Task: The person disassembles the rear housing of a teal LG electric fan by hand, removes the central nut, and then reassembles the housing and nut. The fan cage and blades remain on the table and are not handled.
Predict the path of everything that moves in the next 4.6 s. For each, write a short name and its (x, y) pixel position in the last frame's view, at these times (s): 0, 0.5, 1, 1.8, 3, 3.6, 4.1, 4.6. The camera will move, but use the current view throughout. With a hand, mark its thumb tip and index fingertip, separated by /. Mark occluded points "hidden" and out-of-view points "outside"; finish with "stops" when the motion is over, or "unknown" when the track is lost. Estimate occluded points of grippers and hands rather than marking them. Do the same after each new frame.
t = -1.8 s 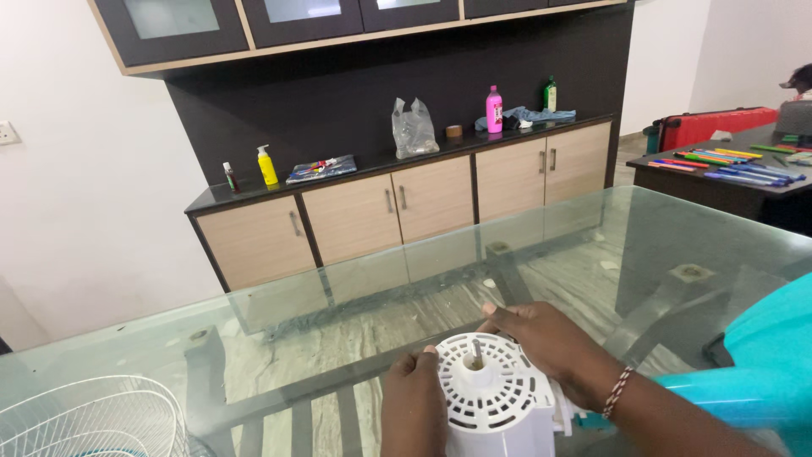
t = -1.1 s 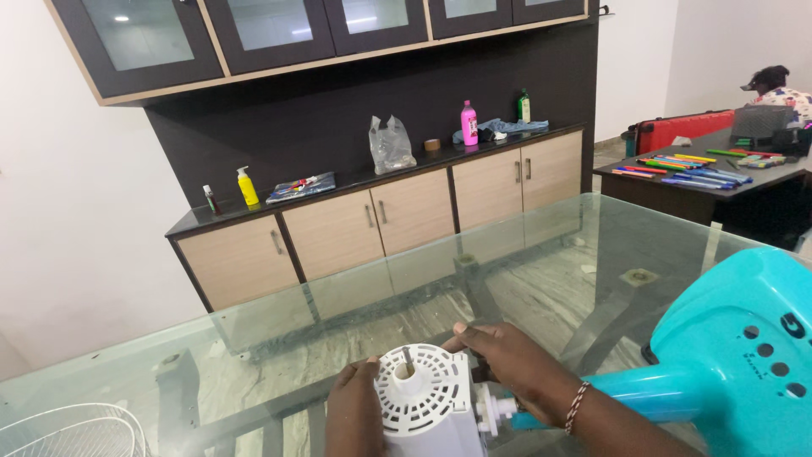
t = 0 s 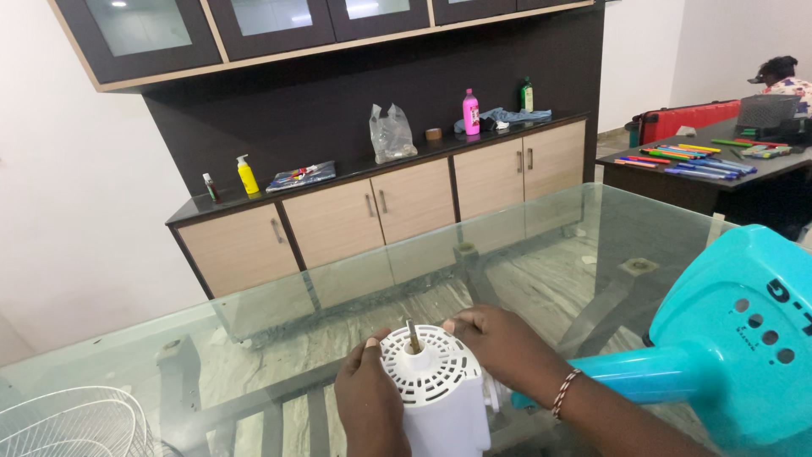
white slotted round motor cover: (424, 364) (428, 361) (428, 358) (440, 367) (450, 367) (453, 360) stops
teal fan body with white motor housing: (672, 373) (674, 367) (673, 371) (674, 368) (675, 357) (676, 352) (669, 353) (669, 351)
left hand: (371, 344)/(390, 332) (373, 339)/(393, 330) (378, 336)/(399, 327) (381, 345)/(402, 330) (393, 330)/(411, 325) (420, 314)/(417, 314) (478, 384)/(419, 320) (460, 387)/(414, 324)
right hand: (446, 326)/(453, 332) (449, 351)/(443, 336) (447, 351)/(452, 334) (460, 348)/(449, 337) (424, 331)/(434, 327) (430, 311)/(442, 321) (433, 307)/(443, 317) (436, 313)/(440, 323)

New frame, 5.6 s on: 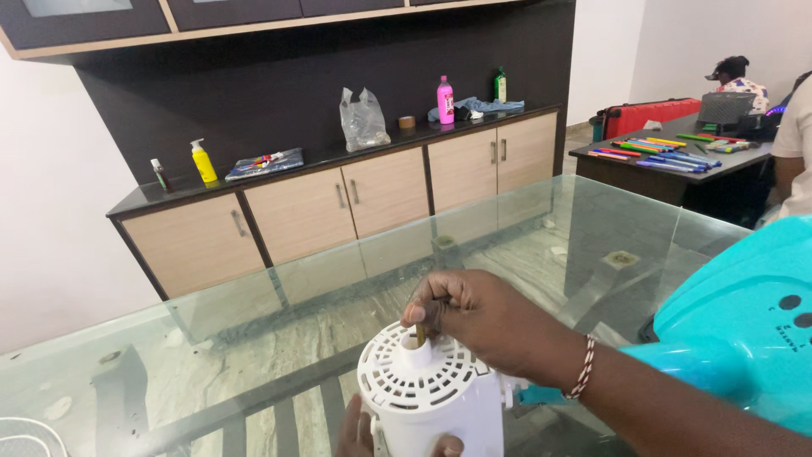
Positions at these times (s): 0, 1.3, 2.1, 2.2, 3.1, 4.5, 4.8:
white slotted round motor cover: (417, 366) (401, 378) (408, 367) (406, 369) (407, 367) (407, 362) (414, 354)
teal fan body with white motor housing: (679, 366) (686, 364) (694, 369) (693, 366) (701, 340) (704, 329) (705, 327)
left hand: (453, 433)/(395, 350) (466, 440)/(408, 347) (457, 427)/(402, 343) (457, 424)/(400, 341) (453, 430)/(380, 345) (477, 445)/(379, 352) (482, 439)/(367, 359)
right hand: (408, 309)/(417, 330) (388, 344)/(399, 349) (408, 408)/(418, 314) (412, 433)/(414, 341) (424, 434)/(424, 319) (424, 428)/(418, 311) (424, 420)/(425, 301)

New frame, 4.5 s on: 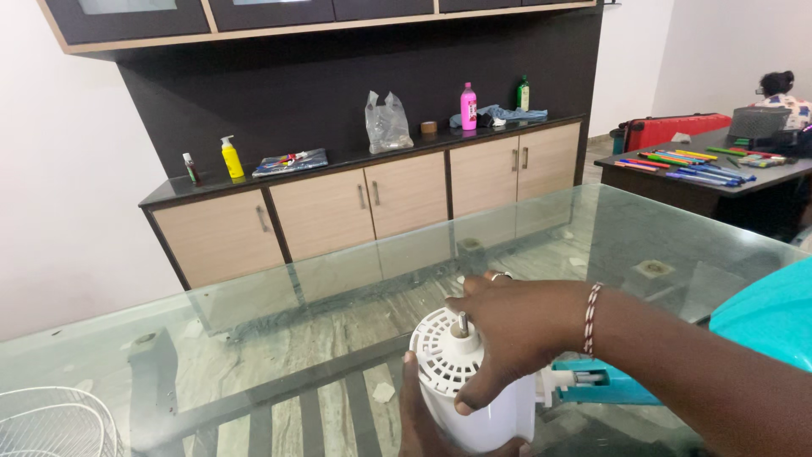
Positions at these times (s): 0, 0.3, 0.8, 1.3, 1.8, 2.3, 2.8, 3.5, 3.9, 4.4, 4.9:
white slotted round motor cover: (450, 352) (457, 344) (456, 342) (458, 330) (454, 347) (459, 340) (447, 329) (441, 337) (441, 336) (449, 342) (449, 344)
teal fan body with white motor housing: (755, 333) (756, 330) (752, 329) (720, 361) (715, 372) (717, 356) (729, 357) (745, 365) (751, 370) (761, 373) (756, 369)
left hand: (514, 436)/(418, 343) (521, 430)/(407, 348) (517, 423)/(405, 343) (518, 423)/(406, 344) (521, 424)/(412, 344) (521, 422)/(415, 345) (513, 424)/(408, 336) (408, 342)/(418, 336) (404, 346)/(407, 346) (429, 342)/(427, 331) (416, 319)/(420, 322)
right hand: (470, 412)/(459, 304) (471, 406)/(466, 295) (468, 397)/(470, 295) (450, 381)/(457, 301) (446, 402)/(475, 329) (459, 392)/(487, 329) (429, 333)/(461, 303) (427, 336)/(449, 305) (420, 358)/(438, 306) (431, 347)/(462, 313) (445, 356)/(459, 322)

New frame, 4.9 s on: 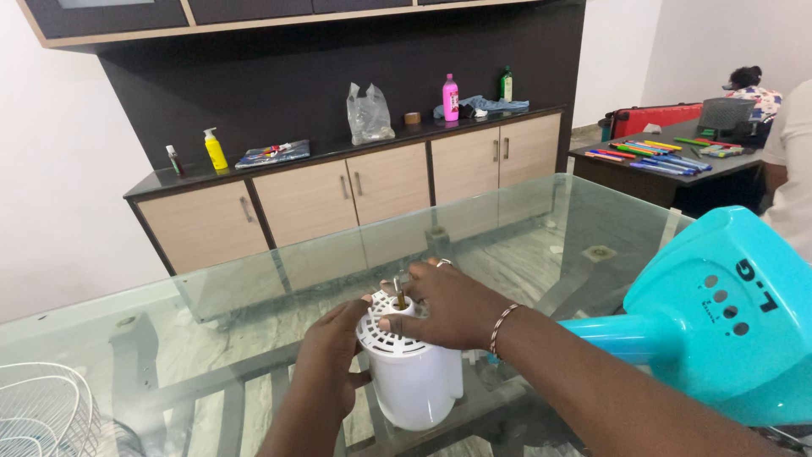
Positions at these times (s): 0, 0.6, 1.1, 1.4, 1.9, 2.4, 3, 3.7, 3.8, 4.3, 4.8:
white slotted round motor cover: (393, 322) (393, 322) (400, 320) (409, 330) (422, 331) (424, 328) (414, 313) stops
teal fan body with white motor housing: (650, 339) (640, 333) (638, 326) (640, 334) (653, 333) (655, 332) (646, 334) (637, 333) stops
left hand: (363, 300)/(372, 303) (368, 289)/(383, 294) (367, 293)/(388, 287) (361, 294)/(392, 291) (382, 315)/(388, 292) (442, 366)/(405, 316) (448, 365)/(391, 294) (440, 361)/(395, 286) (440, 360)/(394, 285) stops
right hand: (383, 331)/(406, 303) (383, 324)/(393, 296) (393, 312)/(401, 297) (394, 300)/(404, 286) (429, 299)/(431, 292) (474, 355)/(438, 306) (464, 332)/(430, 272) (442, 287)/(437, 297) (443, 285)/(435, 299) (443, 304)/(431, 298) (444, 311)/(434, 296)

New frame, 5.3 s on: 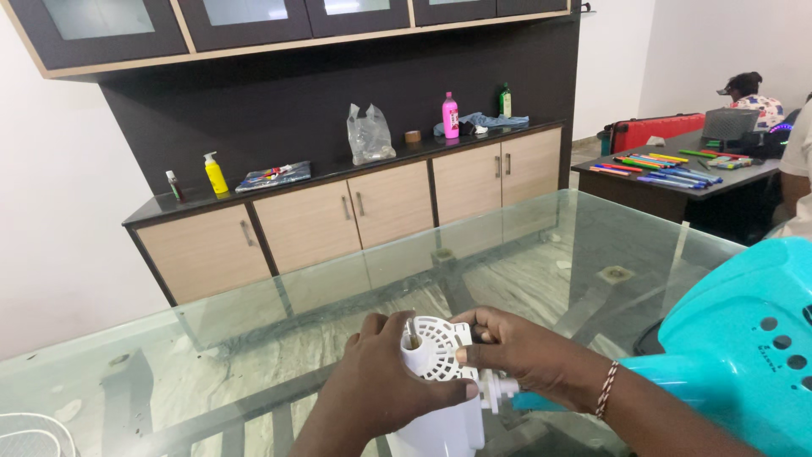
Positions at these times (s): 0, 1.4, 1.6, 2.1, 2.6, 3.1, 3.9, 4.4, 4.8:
white slotted round motor cover: (431, 350) (432, 346) (431, 348) (429, 351) (422, 357) (420, 362) (421, 357) (396, 360) (411, 365)
teal fan body with white motor housing: (683, 381) (689, 376) (689, 380) (696, 381) (695, 353) (663, 344) (534, 384) (569, 368) (606, 352)
left hand: (471, 397)/(404, 324) (460, 367)/(407, 311) (455, 366)/(407, 309) (442, 363)/(397, 310) (438, 375)/(388, 319) (437, 410)/(388, 323) (410, 378)/(395, 329) stops
right hand: (454, 354)/(445, 333) (462, 364)/(442, 337) (461, 361)/(444, 341) (458, 356)/(449, 337) (486, 307)/(475, 308) (427, 302)/(430, 313) (422, 306)/(428, 318) (388, 337)/(391, 347) (384, 325)/(396, 335)

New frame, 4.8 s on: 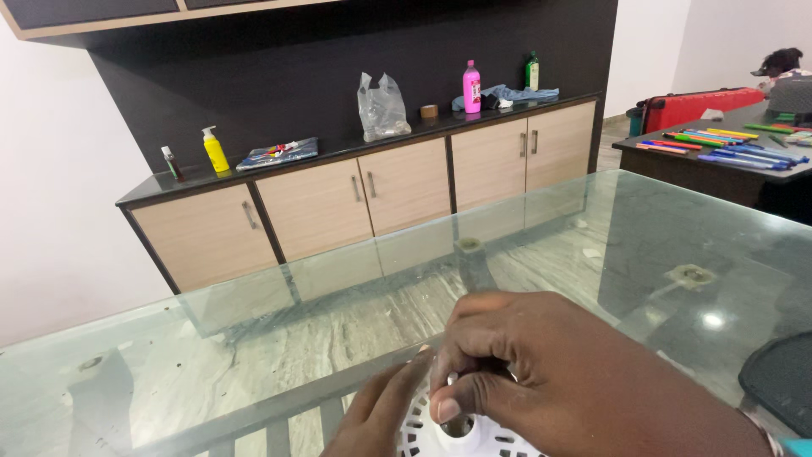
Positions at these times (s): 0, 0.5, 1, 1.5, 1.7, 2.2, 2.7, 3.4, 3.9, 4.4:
white slotted round motor cover: (462, 432) (465, 434) (417, 380) stops
teal fan body with white motor housing: (799, 451) (807, 422) outside (799, 411) (787, 399) (778, 390) (782, 388) hidden hidden hidden
left hand: (448, 427)/(422, 357) (442, 428)/(425, 356) (427, 437)/(416, 356) (435, 451)/(430, 431) (430, 449)/(424, 431) (409, 435)/(418, 411) (411, 431)/(412, 413) (399, 427)/(402, 407) (384, 418)/(396, 408) (393, 425)/(400, 409)
right hand: (434, 396)/(449, 405) (429, 382)/(444, 388) (415, 394)/(441, 413) (402, 422)/(410, 430) (435, 400)/(414, 409) (441, 423)/(443, 439) (484, 456)/(498, 452) (435, 407)/(440, 424) (449, 409)/(458, 423) (452, 394)/(450, 421)

